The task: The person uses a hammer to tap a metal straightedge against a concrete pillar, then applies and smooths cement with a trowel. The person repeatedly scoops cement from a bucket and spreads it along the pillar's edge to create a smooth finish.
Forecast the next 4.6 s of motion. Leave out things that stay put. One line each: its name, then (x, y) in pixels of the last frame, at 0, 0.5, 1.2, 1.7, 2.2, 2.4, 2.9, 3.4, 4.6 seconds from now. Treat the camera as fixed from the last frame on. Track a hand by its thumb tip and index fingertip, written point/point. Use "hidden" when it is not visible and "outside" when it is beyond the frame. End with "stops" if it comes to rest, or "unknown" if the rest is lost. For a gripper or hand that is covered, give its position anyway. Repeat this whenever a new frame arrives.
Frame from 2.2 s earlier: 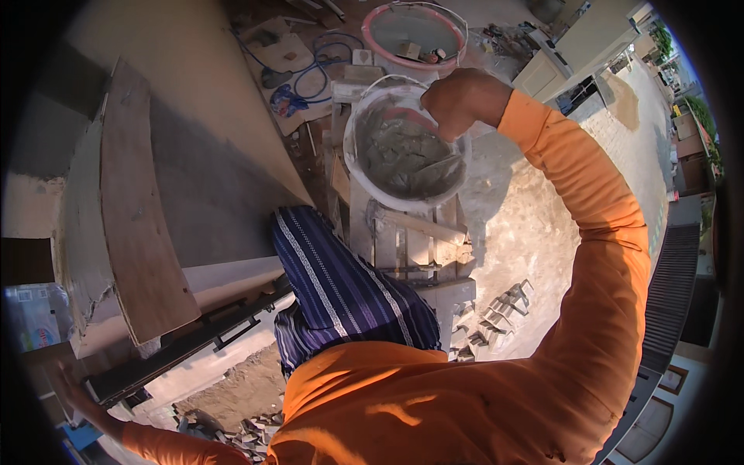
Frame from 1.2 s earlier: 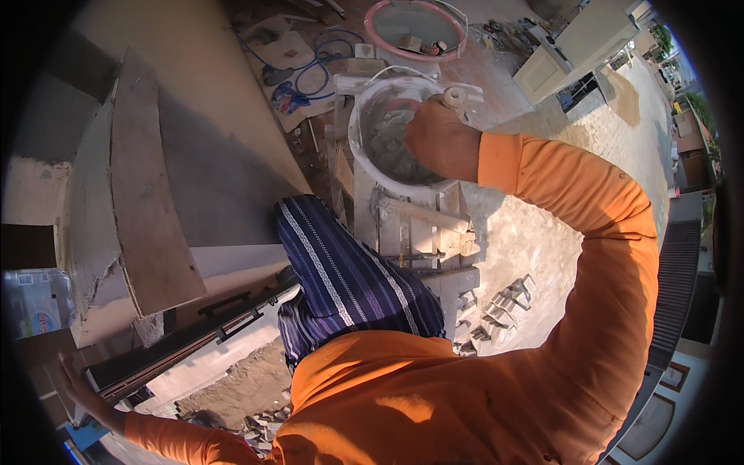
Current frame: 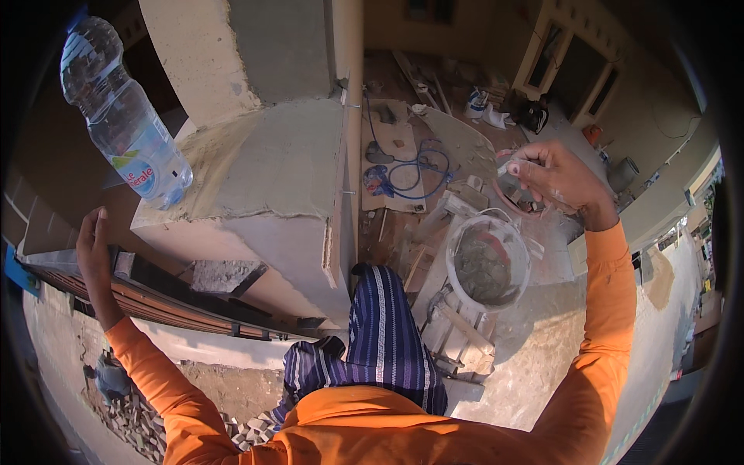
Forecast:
metal pointed trowel: (479, 156) (401, 104) (395, 95) (387, 97) (385, 116) (384, 126) (401, 86) (382, 97) (524, 277)
left hand: (100, 214)/(101, 210) (102, 212)/(105, 209) (100, 211)/(103, 208) (98, 211)/(101, 206) (99, 210)/(101, 205) (99, 209)/(100, 206) (100, 211)/(102, 209) (99, 212)/(101, 211) (82, 211)/(84, 205)
right hand: (510, 169)/(514, 182) (428, 102)/(443, 113) (422, 90)/(443, 95) (424, 82)/(441, 77) (431, 107)/(440, 104) (432, 129)/(432, 124) (447, 86)/(445, 81) (430, 92)/(430, 88) (562, 260)/(557, 255)

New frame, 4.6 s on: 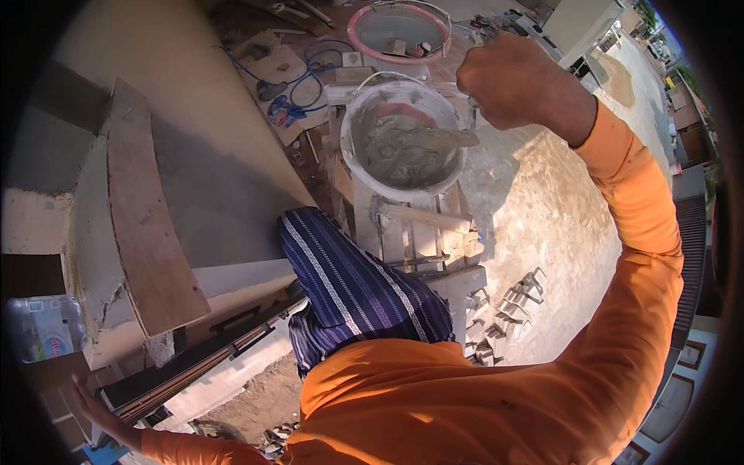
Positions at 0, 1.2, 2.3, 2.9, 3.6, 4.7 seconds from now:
metal pointed trowel: (453, 137) (367, 112) (145, 98) (174, 125) (189, 96) (156, 114)
left hand: (75, 379)/(73, 371) (83, 377)/(85, 373) (81, 368)/(83, 361) stops
right hand: (494, 95)/(484, 91) (415, 108)/(397, 97) (179, 115)/(181, 101) (214, 134)/(214, 116) (245, 76)/(247, 59) (202, 72)/(211, 59)

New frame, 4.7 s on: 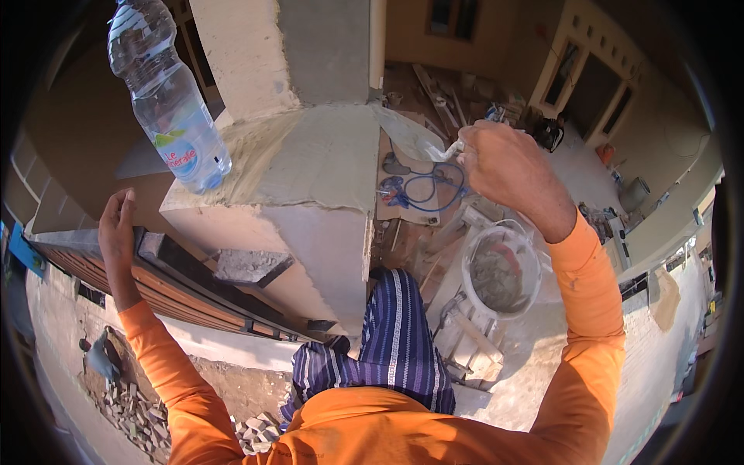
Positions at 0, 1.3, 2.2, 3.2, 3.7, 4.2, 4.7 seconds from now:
metal pointed trowel: (425, 144) (437, 103) (447, 113) (429, 127) (426, 148) (402, 130) (385, 122)
right hand: (474, 157)/(477, 153) (476, 99)/(468, 91) (483, 106)/(483, 103) (485, 127)/(485, 124) (480, 136)/(487, 135) (461, 125)/(464, 123) (441, 112)/(440, 108)

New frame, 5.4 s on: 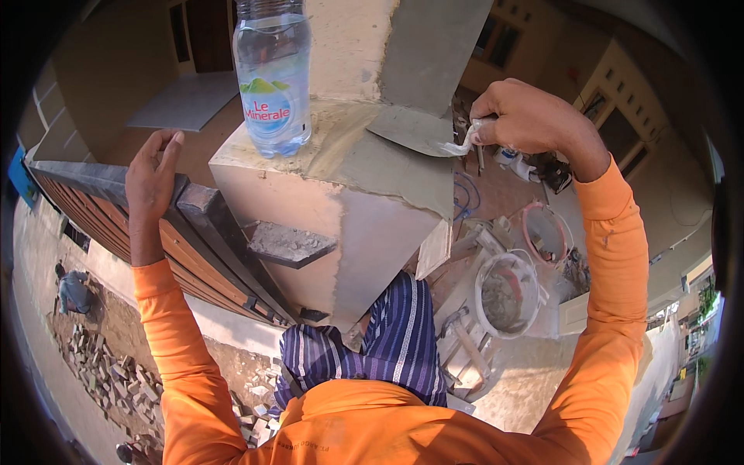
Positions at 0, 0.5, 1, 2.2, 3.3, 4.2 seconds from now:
metal pointed trowel: (430, 135) (422, 134) (437, 126) (435, 125) (435, 139) (457, 179)
right hand: (482, 136)/(489, 130) (479, 132)/(483, 124) (488, 126)/(495, 121) (477, 125)/(487, 121) (496, 145)/(500, 142) (519, 191)/(519, 178)

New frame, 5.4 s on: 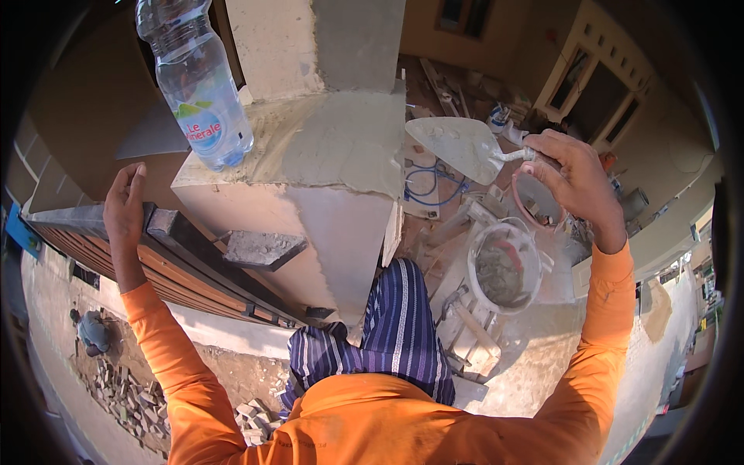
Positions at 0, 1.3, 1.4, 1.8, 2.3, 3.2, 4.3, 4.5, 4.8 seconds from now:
metal pointed trowel: (471, 149) (402, 157) (407, 139) (382, 152) (381, 130) (424, 102) (425, 128) (432, 110) (408, 114)
right hand: (529, 173)/(529, 149) (476, 145)/(473, 122) (482, 133)/(479, 110) (457, 137)/(453, 117) (453, 113)/(448, 98) (480, 97)/(478, 82) (484, 123)/(484, 113) (489, 107)/(492, 104) (459, 111)/(468, 111)

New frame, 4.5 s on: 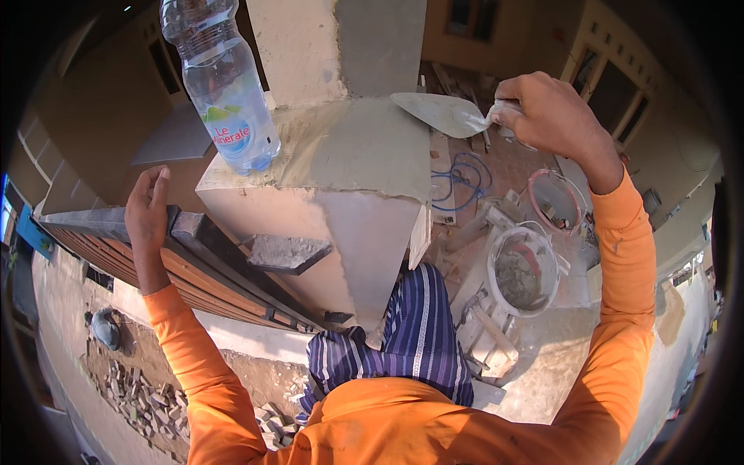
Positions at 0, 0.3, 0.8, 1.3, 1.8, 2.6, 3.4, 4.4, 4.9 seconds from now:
metal pointed trowel: (453, 116) (431, 120) (514, 177) (536, 275) (530, 291) (543, 273) (428, 110) (407, 103) (401, 99)
left hand: (162, 172)/(161, 171) (164, 170)/(163, 170) (146, 173)/(148, 168) (137, 172)/(135, 167) (132, 170)/(130, 169) (133, 166)/(136, 170) (150, 164)/(144, 176) (158, 163)/(152, 175) (160, 162)/(152, 175)
right hand: (508, 112)/(511, 109) (479, 117)/(488, 117) (567, 197)/(563, 188) (568, 282)/(569, 274) (542, 280)/(542, 274) (572, 288)/(571, 285) (485, 100)/(487, 90) (463, 86)/(461, 79) (463, 80)/(467, 73)

